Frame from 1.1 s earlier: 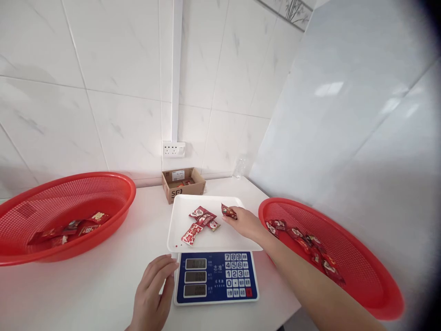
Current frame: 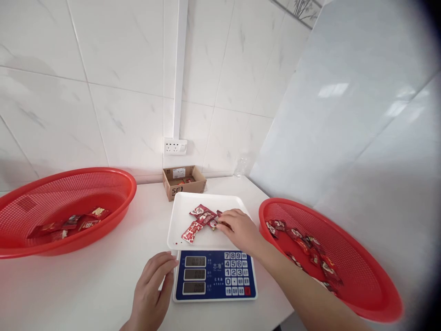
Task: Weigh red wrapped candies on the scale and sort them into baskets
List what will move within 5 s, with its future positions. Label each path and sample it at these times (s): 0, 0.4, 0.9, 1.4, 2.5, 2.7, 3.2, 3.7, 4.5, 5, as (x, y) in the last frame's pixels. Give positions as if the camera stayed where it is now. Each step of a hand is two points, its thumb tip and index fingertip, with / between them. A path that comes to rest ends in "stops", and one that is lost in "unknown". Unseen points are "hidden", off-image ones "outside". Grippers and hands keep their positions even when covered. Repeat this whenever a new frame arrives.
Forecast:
red candy with white heart logo: (198, 211) (198, 211) (198, 211) (198, 211) (206, 229) stops
red and white patterned candy: (192, 231) (192, 231) (190, 230) (215, 239) (220, 234) stops
dark red candy with gold lettering: (220, 214) (220, 214) (220, 214) hidden hidden (227, 216) (228, 219) stops
left hand: (168, 269)/(178, 265) (168, 269)/(178, 265) (168, 270)/(179, 265) (169, 270)/(179, 266) (167, 268)/(177, 263) (167, 268)/(177, 263) (167, 267)/(177, 262) (205, 260)/(212, 245) (225, 231)/(220, 214) (175, 227)/(167, 203)
right hand: (218, 225)/(215, 223) (213, 233)/(211, 229) (189, 251)/(184, 239) (215, 238)/(214, 227) (212, 227)/(210, 227) (230, 224)/(222, 218) (242, 235)/(234, 224) (283, 258)/(275, 248) (283, 259)/(274, 247) (280, 261)/(274, 249)

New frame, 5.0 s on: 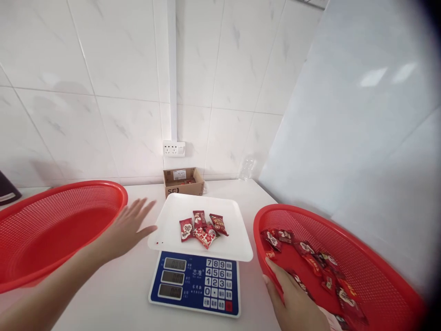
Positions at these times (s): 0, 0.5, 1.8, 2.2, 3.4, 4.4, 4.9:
red candy with white heart logo: (186, 229) (186, 229) (186, 229) (186, 229) (186, 229) (186, 229) (179, 216)
dark red candy with gold lettering: (218, 223) (218, 223) (218, 223) (218, 223) (219, 202) (206, 214) (208, 218)
left hand: (156, 226)/(154, 203) (117, 242)/(122, 226) unknown
right hand: (267, 276)/(266, 262) (267, 275)/(267, 259) (200, 242)/(197, 241) (206, 235)/(205, 238) (213, 211)/(206, 207) (199, 231)/(203, 219) (182, 221)/(178, 217)

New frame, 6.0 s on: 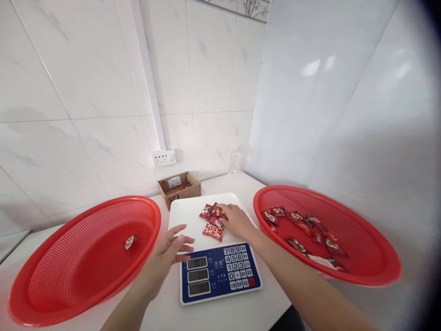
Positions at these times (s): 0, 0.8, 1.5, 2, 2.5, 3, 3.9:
red and white patterned candy: (213, 232) (213, 232) (213, 232) (211, 224) (197, 227) (198, 232) (177, 224)
dark red candy with gold lettering: (219, 212) (162, 224) (107, 235) stops
dark red candy with white print: (207, 211) (206, 212) (176, 213) (112, 250) stops
red candy with gold ends: (216, 222) (216, 222) (215, 221) (215, 227) (215, 235) (214, 243) (215, 238)
left hand: (179, 230)/(183, 225) (152, 223)/(151, 210) (176, 208)/(173, 205) (177, 230)/(177, 219) (192, 215)/(193, 225) (190, 218)/(192, 230) (177, 222)/(178, 221)
right hand: (222, 218)/(217, 206) (219, 218)/(203, 212) (212, 221)/(208, 206) (211, 228)/(206, 223) (207, 229)/(208, 227) (208, 227)/(211, 235) (213, 227)/(212, 232)

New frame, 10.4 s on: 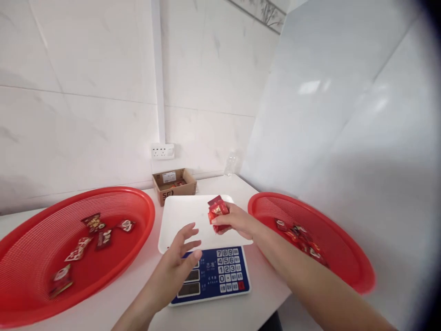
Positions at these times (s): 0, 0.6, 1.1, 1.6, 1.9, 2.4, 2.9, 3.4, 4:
maroon wrapped candy: hidden (195, 233) (209, 225) (210, 230) (210, 234) stops
maroon candy with white marking: hidden hidden (182, 233) (190, 233) (202, 225) (203, 221) stops
bright orange-red candy: (214, 215) (170, 232) (170, 232) (180, 237) (154, 225) (157, 225) (176, 234) (191, 230) (201, 226)
large red square candy: hidden hidden (179, 249) (171, 241) (166, 236) (168, 237) (176, 246) (184, 242) (181, 235)
left hand: (197, 244)/(195, 225) (183, 231)/(182, 223) (184, 230)/(181, 226) (192, 236)/(187, 226) (168, 222)/(165, 216) (169, 223)/(167, 215) (187, 237)/(186, 226) (194, 244)/(194, 228) (186, 242)/(185, 221)
right hand: (212, 220)/(212, 213) (189, 238)/(178, 225) (206, 223)/(202, 209) (197, 229)/(196, 229) (211, 222)/(211, 223) (214, 231)/(215, 236) (202, 232)/(195, 224) (192, 239)/(189, 234) (208, 219)/(204, 214)

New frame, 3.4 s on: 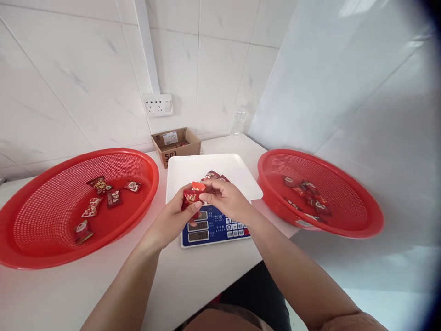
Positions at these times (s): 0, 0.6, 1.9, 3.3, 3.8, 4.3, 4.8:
bright orange-red candy: (198, 187) (208, 183) (207, 175) stops
large red square candy: (191, 198) (187, 191) (217, 185) (223, 184) stops
small red candy: hidden hidden (184, 196) (205, 188) stops
left hand: (201, 200)/(201, 185) (192, 198)/(190, 179) (189, 198)/(187, 191) (159, 180)/(150, 164) (163, 180)/(155, 167) (163, 181)/(157, 171) (168, 184)/(163, 173)
right hand: (199, 195)/(195, 190) (215, 177)/(210, 172) (220, 186)/(214, 184) (278, 179)/(273, 173) unknown

